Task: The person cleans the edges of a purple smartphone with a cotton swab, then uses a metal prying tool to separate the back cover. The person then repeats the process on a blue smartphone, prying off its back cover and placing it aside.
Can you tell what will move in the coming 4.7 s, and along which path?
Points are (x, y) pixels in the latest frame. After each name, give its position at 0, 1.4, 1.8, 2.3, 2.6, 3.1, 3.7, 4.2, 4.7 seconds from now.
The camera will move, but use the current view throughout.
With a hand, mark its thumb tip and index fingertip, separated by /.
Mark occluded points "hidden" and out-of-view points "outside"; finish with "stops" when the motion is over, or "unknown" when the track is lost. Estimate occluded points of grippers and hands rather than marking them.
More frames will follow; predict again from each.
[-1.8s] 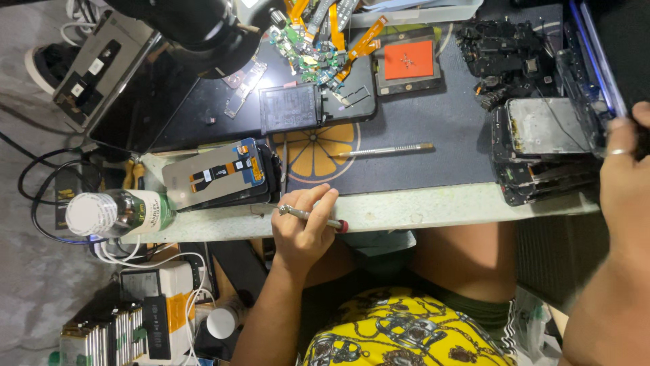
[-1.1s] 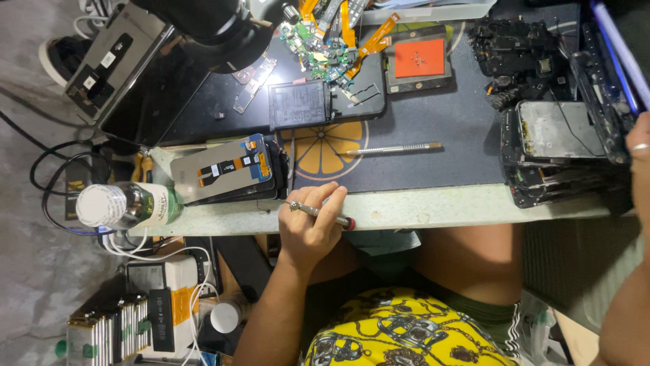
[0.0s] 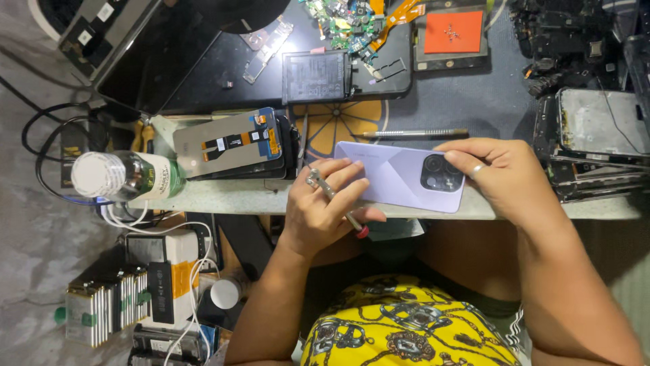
purple smartphone: (400, 177) (389, 152) (395, 154) (410, 152) (410, 149) (425, 161) (420, 169) (423, 172) (422, 179)
metal screwdriver with red cap: (336, 201) (342, 181) (340, 190) (323, 181) (326, 178) (344, 196) (335, 207) (331, 207) (327, 209)
left hand: (382, 211)/(361, 180) (378, 185)/(359, 168) (372, 189)/(360, 173) (334, 162)/(329, 143) (338, 162)/(329, 143) (380, 213)/(361, 174) (380, 215)/(353, 186) (368, 203)/(351, 183) (357, 202)/(339, 190)
right hand: (448, 156)/(439, 149) (433, 187)/(434, 160) (439, 184)/(446, 162) (455, 149)/(469, 137) (449, 154)/(461, 145) (491, 131)/(495, 107) (489, 135)/(463, 122) (458, 178)/(473, 136) (461, 184)/(472, 172)

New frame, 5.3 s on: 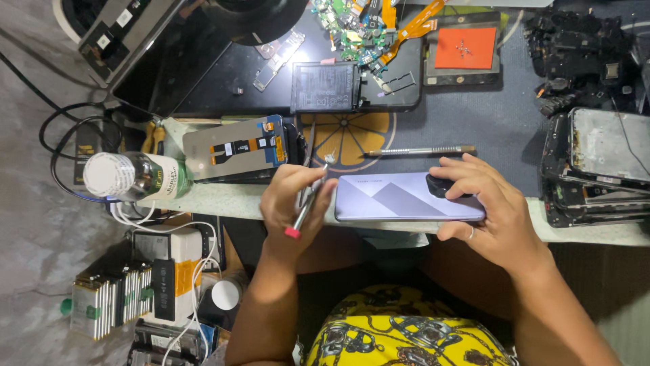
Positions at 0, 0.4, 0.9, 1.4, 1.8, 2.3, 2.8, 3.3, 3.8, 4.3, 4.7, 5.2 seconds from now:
purple smartphone: (408, 196) (414, 199) (414, 200) (416, 194) (418, 187) (421, 176) (413, 174) (398, 169) stops
metal screwdriver with red cap: (309, 200) (328, 178) (335, 163) (340, 161) stops
flat metal prying tool: (310, 145) (310, 145) (310, 145) (310, 132) (301, 158) (316, 164) (279, 179) (366, 203) (391, 202) (426, 236) (423, 246) (417, 242)
left hand: (338, 181)/(322, 168) (336, 182)/(336, 155) (321, 200)/(344, 158) (322, 148)/(306, 144) (310, 165)/(304, 159) (319, 166)/(310, 156) (306, 180)/(298, 164) (395, 192)/(391, 186) (415, 193)/(411, 188) (438, 216)/(439, 206) (436, 225)/(431, 222) (432, 222)/(423, 220)
right hand: (433, 229)/(454, 193) (433, 225)/(453, 197) (433, 226)/(452, 195) (436, 224)/(455, 189) (443, 215)/(460, 181) (445, 185)/(464, 167) (437, 179)/(458, 164) (425, 178)/(442, 164) (426, 173)/(440, 159) (430, 176)/(442, 163) (441, 187)/(444, 169) (457, 176)/(446, 168)

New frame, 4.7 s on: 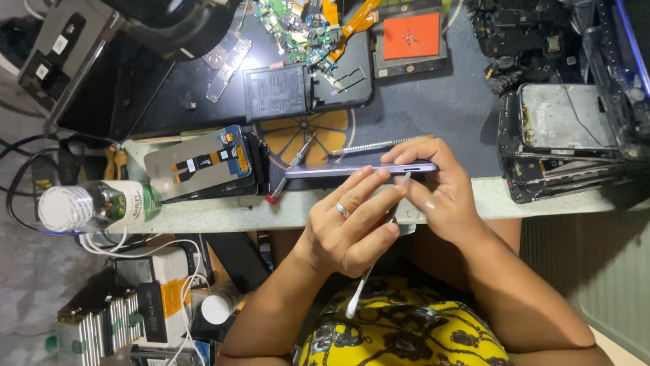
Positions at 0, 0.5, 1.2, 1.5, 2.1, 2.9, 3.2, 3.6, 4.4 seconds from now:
flat metal prying tool: (379, 245) (375, 241) (378, 245) (379, 244) (350, 207) (386, 241) (363, 235) (354, 225) (386, 238)
left hand: (396, 221)/(387, 219) (393, 218)/(381, 217) (389, 212)/(384, 235) (392, 207)/(384, 228) (379, 185)/(371, 182) (390, 215)/(390, 220) (382, 204)/(374, 204) (382, 194)/(371, 196) (393, 212)/(389, 215)
right hand: (403, 180)/(404, 162) (415, 168)/(406, 161) (410, 167)/(405, 160) (408, 164)/(405, 157) (409, 165)/(406, 158) (405, 170)/(405, 158) (403, 171)/(406, 160) (407, 172)/(403, 161) (407, 166)/(407, 156)

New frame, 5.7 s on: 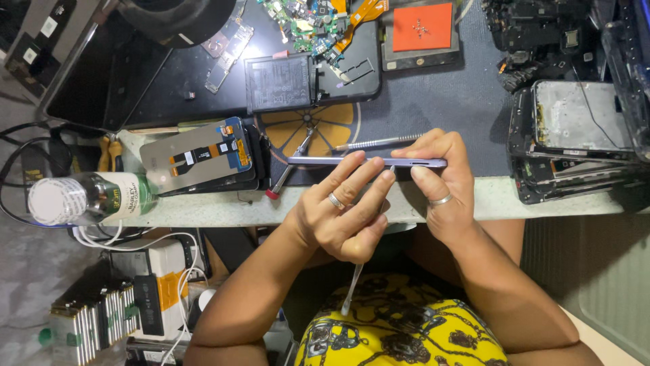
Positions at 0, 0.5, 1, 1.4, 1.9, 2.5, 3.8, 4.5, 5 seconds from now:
purple smartphone: (368, 162) (369, 161) (367, 161) (366, 164) (370, 158) (372, 160) (398, 147) stops
flat metal prying tool: (368, 241) (349, 222) (366, 241) (355, 236) (389, 240) (342, 208) (347, 202) (373, 221) (393, 217)
left hand: (384, 206)/(375, 214) (382, 188)/(374, 192) (387, 200)/(378, 203) (389, 197)/(374, 201) (403, 202)/(392, 209) (367, 208)/(357, 199) (369, 199)/(354, 177) (397, 197)/(398, 195) (413, 200)/(419, 190)
right hand: (417, 169)/(420, 157) (417, 169)/(419, 157) (416, 168)/(418, 156) (416, 170)/(418, 158) (419, 165)/(421, 155) (418, 164)/(423, 154) (444, 154)/(451, 148) (445, 159)/(450, 147) (447, 159)/(450, 147)

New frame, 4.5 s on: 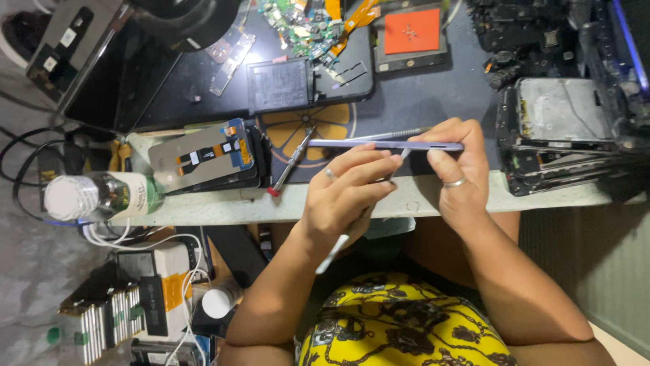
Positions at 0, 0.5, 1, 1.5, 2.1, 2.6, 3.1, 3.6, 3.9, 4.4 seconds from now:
flat metal prying tool: (364, 210) (382, 206) (415, 225) (404, 220) (384, 217) (385, 217) (371, 207) (376, 201) (371, 208) (334, 212)
left hand: (385, 188)/(385, 184) (401, 190)/(405, 179) (427, 194)/(411, 200) (420, 192)/(406, 192) (406, 203)/(401, 187) (405, 210)/(397, 197) (391, 203)/(383, 188) (395, 196)/(380, 184) (393, 197)/(378, 188) (355, 187)/(344, 185)

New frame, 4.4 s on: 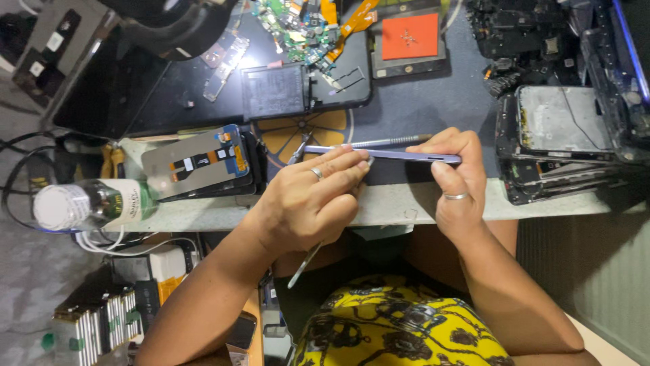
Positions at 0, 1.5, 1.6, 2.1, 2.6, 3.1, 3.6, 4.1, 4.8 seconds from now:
purple smartphone: (383, 155) (379, 180) (379, 180) (379, 179) (385, 182) (383, 194) (385, 176) (386, 172) (377, 164)
flat metal prying tool: (330, 224) (277, 263) (273, 263) (283, 230) (297, 222) (297, 222) (300, 208) (303, 211) (320, 204)
left hand: (352, 199)/(340, 197) (300, 224)/(288, 233) (299, 223)/(284, 231) (300, 204)/(294, 198) (313, 198)/(306, 192) (310, 197)/(304, 193) (317, 183)/(305, 169) (317, 185)/(309, 172) (326, 192)/(325, 175)
right hand: (436, 166)/(434, 153) (404, 210)/(413, 181) (404, 210)/(412, 175) (402, 211)/(415, 162) (408, 206)/(412, 187) (408, 205)/(409, 190) (407, 200)/(410, 172) (404, 201)/(419, 152) (402, 201)/(412, 144)

